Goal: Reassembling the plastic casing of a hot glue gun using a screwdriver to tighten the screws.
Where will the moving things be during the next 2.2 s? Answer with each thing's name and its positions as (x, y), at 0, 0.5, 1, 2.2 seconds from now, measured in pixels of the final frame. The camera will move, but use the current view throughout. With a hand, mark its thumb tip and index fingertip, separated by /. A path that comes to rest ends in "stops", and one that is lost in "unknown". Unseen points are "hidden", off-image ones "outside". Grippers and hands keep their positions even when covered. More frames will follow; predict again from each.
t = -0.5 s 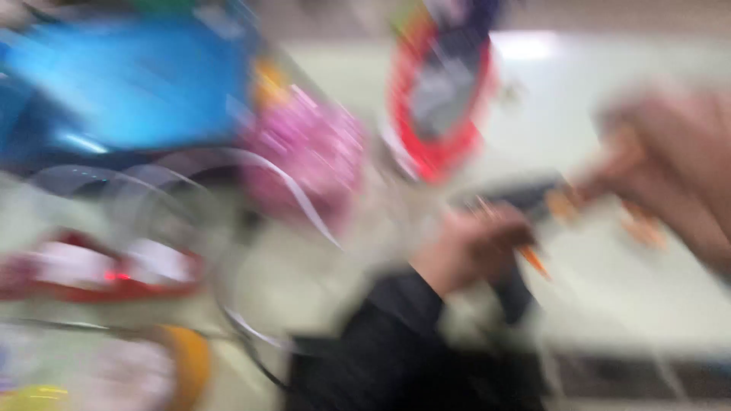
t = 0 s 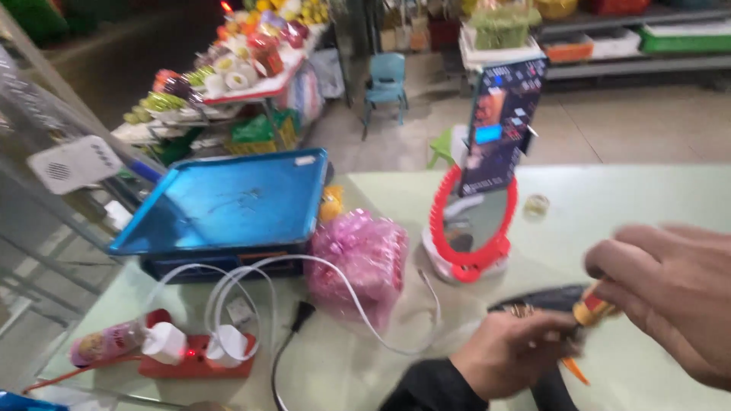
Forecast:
screwdriver with yellow and red handle: (589, 309) (575, 288) (573, 290) outside
left hand: (575, 351)/(577, 327) (558, 329)/(559, 317) (563, 332)/(542, 321) (521, 351)/(496, 346)
right hand: (600, 288)/(601, 281) (591, 268)/(587, 247) (569, 256)/(570, 215) outside

